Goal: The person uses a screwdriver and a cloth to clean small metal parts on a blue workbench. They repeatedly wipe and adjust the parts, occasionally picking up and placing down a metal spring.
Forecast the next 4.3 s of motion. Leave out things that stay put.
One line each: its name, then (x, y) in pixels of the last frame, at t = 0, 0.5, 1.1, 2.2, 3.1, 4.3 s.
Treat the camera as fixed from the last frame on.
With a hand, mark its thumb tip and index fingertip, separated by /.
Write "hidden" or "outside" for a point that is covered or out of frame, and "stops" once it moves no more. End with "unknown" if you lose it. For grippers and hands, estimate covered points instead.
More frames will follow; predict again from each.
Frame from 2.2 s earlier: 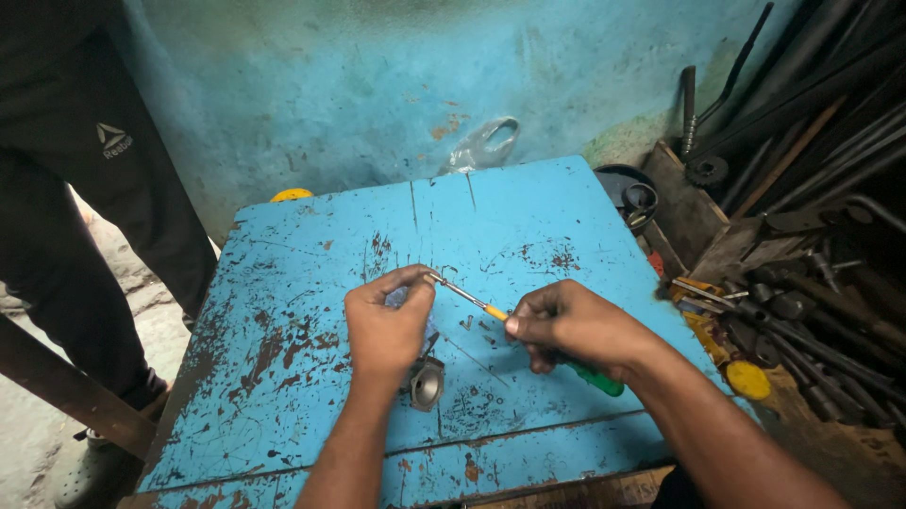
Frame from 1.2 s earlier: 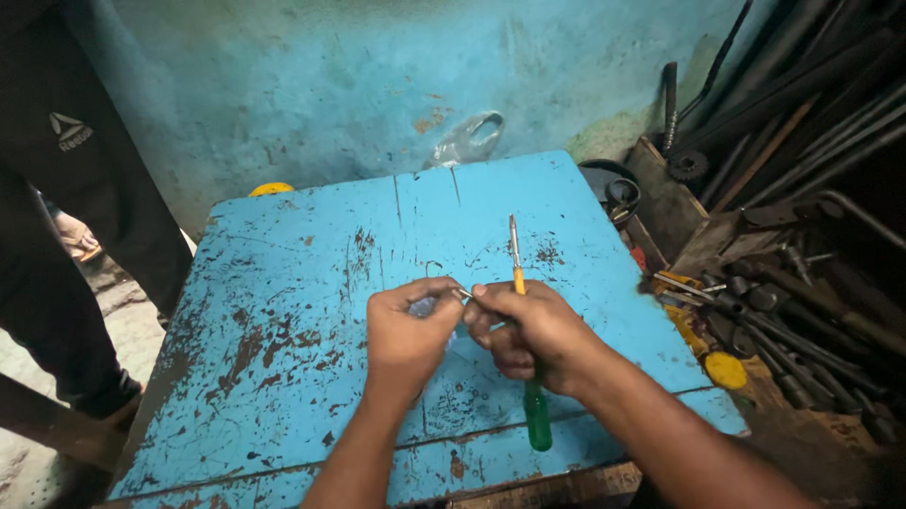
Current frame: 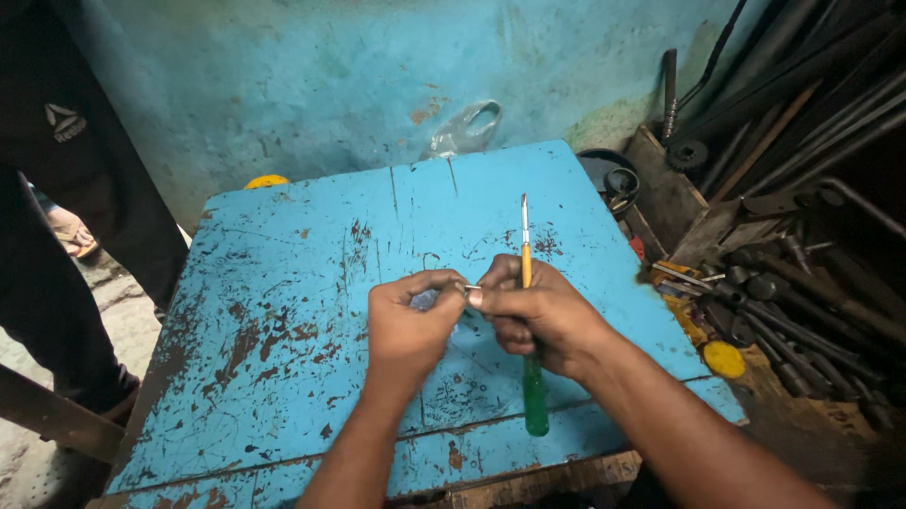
screwdriver with green handle and yellow shaft: (528, 300) (522, 301) (556, 298) (511, 307) (547, 260) (552, 262)
blue-purple cloth: (425, 300) (405, 312) (415, 305) (419, 324) hidden (461, 305)
small metal barrel fitting: (460, 286) (410, 257) (420, 257) hidden hidden hidden
left hand: (459, 289)/(467, 286) (403, 258)/(411, 255) (412, 264)/(425, 264) (419, 286)/(422, 279) unknown
right hand: (476, 298)/(494, 296) (498, 305)/(523, 317) (513, 283)/(514, 297) (503, 316)/(495, 303) (527, 283)/(515, 262) (507, 267)/(502, 263)

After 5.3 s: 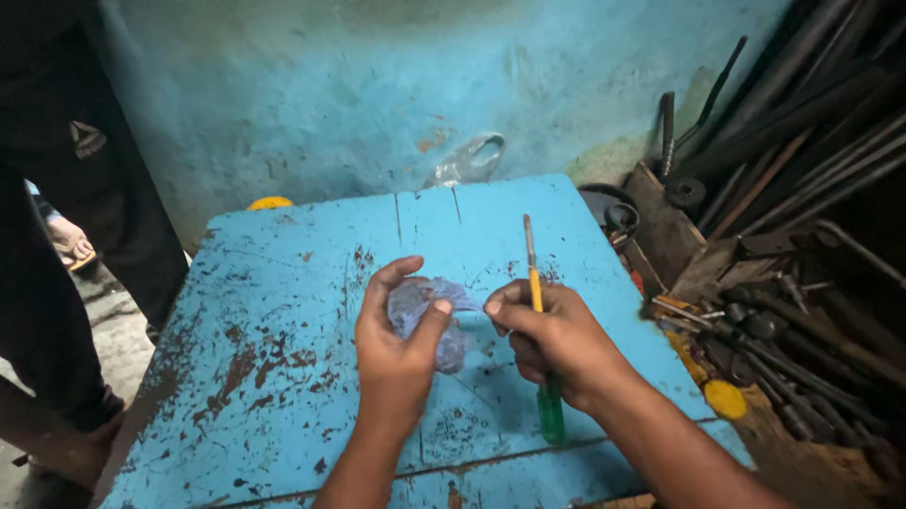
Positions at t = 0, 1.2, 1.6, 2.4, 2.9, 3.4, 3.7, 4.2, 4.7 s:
screwdriver with green handle and yellow shaft: (538, 311) (534, 315) (542, 310) (533, 320) (527, 324) (523, 326) (526, 323) (530, 319) (534, 314)
blue-purple cloth: (429, 317) (452, 347) (451, 347) (449, 344) (444, 338) (451, 339) (451, 334) (437, 347) (439, 352)
left hand: (444, 305)/(420, 265) (459, 311)/(464, 319) (457, 305)/(461, 310) (461, 307)/(464, 313) (454, 304)/(459, 306) (449, 301)/(453, 269) (495, 331)/(478, 295) (473, 321)/(474, 306) (460, 318)/(464, 305)
right hand: (494, 309)/(498, 316) (493, 314)/(489, 324) (497, 315)/(490, 302) (477, 331)/(473, 322) (476, 334)/(467, 325) (479, 324)/(470, 328) (484, 315)/(475, 326) (487, 309)/(480, 327) (480, 315)/(474, 314)

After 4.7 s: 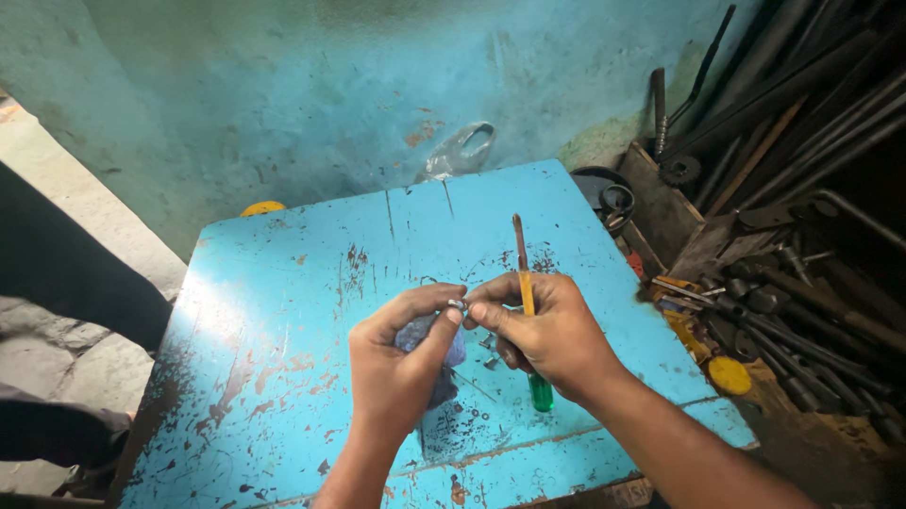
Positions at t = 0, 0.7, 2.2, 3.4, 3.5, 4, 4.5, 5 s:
screwdriver with green handle and yellow shaft: (529, 305) (516, 327) (525, 315) (553, 276) (526, 323) (446, 300) (438, 312) (437, 313)
blue-purple cloth: (433, 351) (423, 347) (442, 340) (379, 326) (378, 332) (354, 323) stops
small metal screw: (462, 307) (462, 317) (482, 332) (357, 268) (360, 277) (328, 267) (338, 272) (336, 274)
small metal barrel fitting: (453, 304) (455, 320) hidden (354, 274) (355, 282) (322, 271) (328, 275) (328, 278)
left hand: (453, 315)/(456, 301) (453, 321)/(456, 303) (470, 340)/(476, 337) (352, 280)/(371, 283) (354, 279)/(374, 282) (324, 274)/(341, 277) stops
right hand: (473, 310)/(469, 309) (472, 322)/(467, 316) (486, 315)/(493, 340) (506, 284)/(502, 285) (480, 319)/(489, 331) (466, 345)/(471, 341) (476, 345)/(472, 311) (473, 347)/(469, 312)

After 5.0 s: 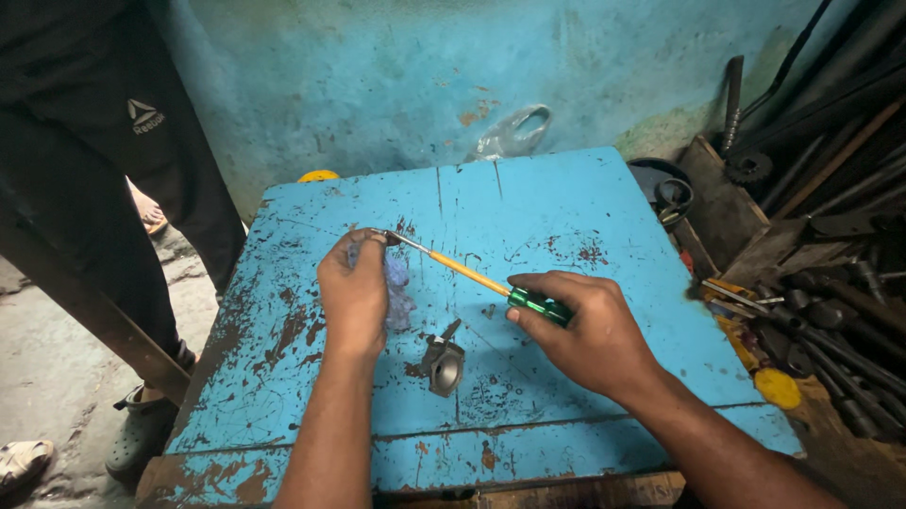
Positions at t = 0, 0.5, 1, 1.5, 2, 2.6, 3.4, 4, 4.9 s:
screwdriver with green handle and yellow shaft: (480, 279) (480, 281) (484, 284) (494, 283) (516, 298) (507, 296) (502, 297) (500, 293) (484, 294)
blue-purple cloth: (396, 287) (396, 288) (394, 289) (397, 291) (374, 283) (376, 283) (394, 288) (382, 296) (383, 292)
right hand: (512, 314)/(511, 281) (511, 319)/(510, 286) (527, 305)/(517, 302) (535, 302)/(530, 307) (565, 302)/(569, 335) (555, 306)/(561, 340) (545, 294)/(551, 340) (537, 310)/(549, 323) (532, 302)/(536, 357)

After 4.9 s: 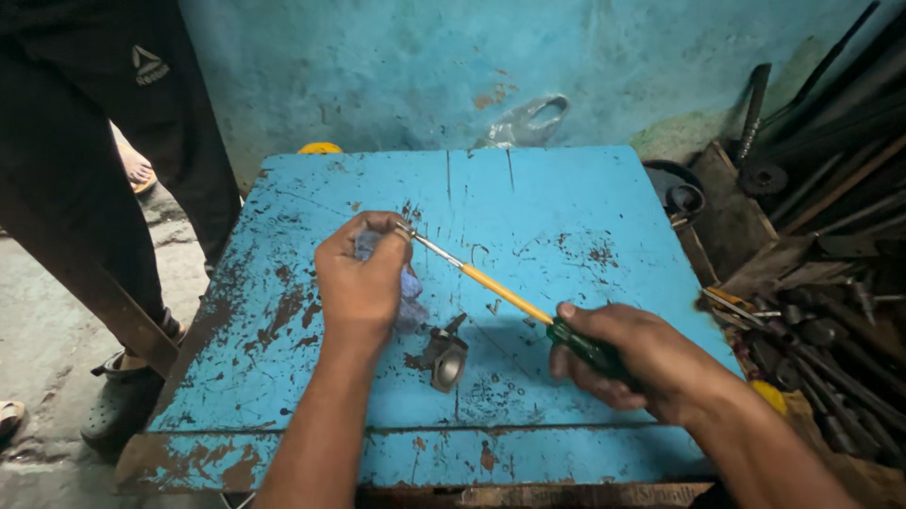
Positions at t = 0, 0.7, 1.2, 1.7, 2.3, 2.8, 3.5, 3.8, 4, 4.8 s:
screwdriver with green handle and yellow shaft: (515, 300) (516, 300) (530, 291) (543, 311) (541, 303) (549, 306) (543, 313) (541, 317) stops
blue-purple cloth: (408, 288) (411, 287) (411, 289) (431, 299) (427, 290) (435, 291) stops
small metal screw: (408, 232) (415, 231) (414, 226) (443, 238) (441, 233) (446, 233) stops
small metal barrel fitting: (401, 229) (406, 228) (406, 224) (437, 235) (433, 231) (440, 230) stops
left hand: (399, 232)/(408, 232) (406, 231)/(414, 231) (407, 228)/(416, 228) (433, 235)/(441, 234) (429, 231)/(436, 232) (437, 231)/(443, 231) stops
right hand: (568, 313)/(565, 371) (550, 326)/(565, 360) (624, 317)/(571, 315) (604, 361)/(584, 327) (605, 343)/(601, 351) (595, 352)/(602, 359) (593, 359)/(602, 352) (605, 340)/(587, 388) (590, 360)/(600, 374) (602, 344)/(585, 393)

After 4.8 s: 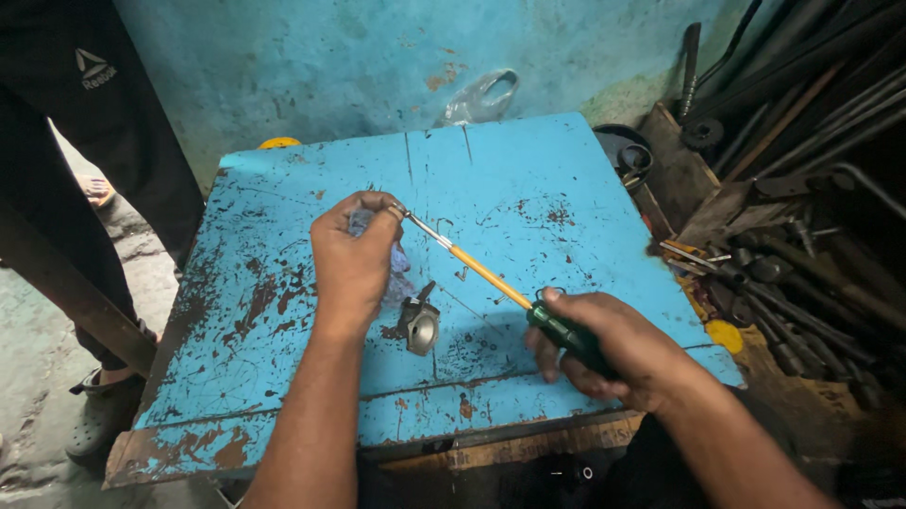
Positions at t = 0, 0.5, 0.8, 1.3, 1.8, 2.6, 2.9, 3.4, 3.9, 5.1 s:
right hand: (555, 296)/(545, 343) (550, 302)/(549, 336) (545, 305)/(555, 327) (545, 297)/(549, 347) (545, 300)/(551, 344) (539, 312)/(553, 333) (546, 295)/(546, 352) (551, 295)/(545, 352) (547, 301)/(547, 351) (536, 307)/(558, 338)

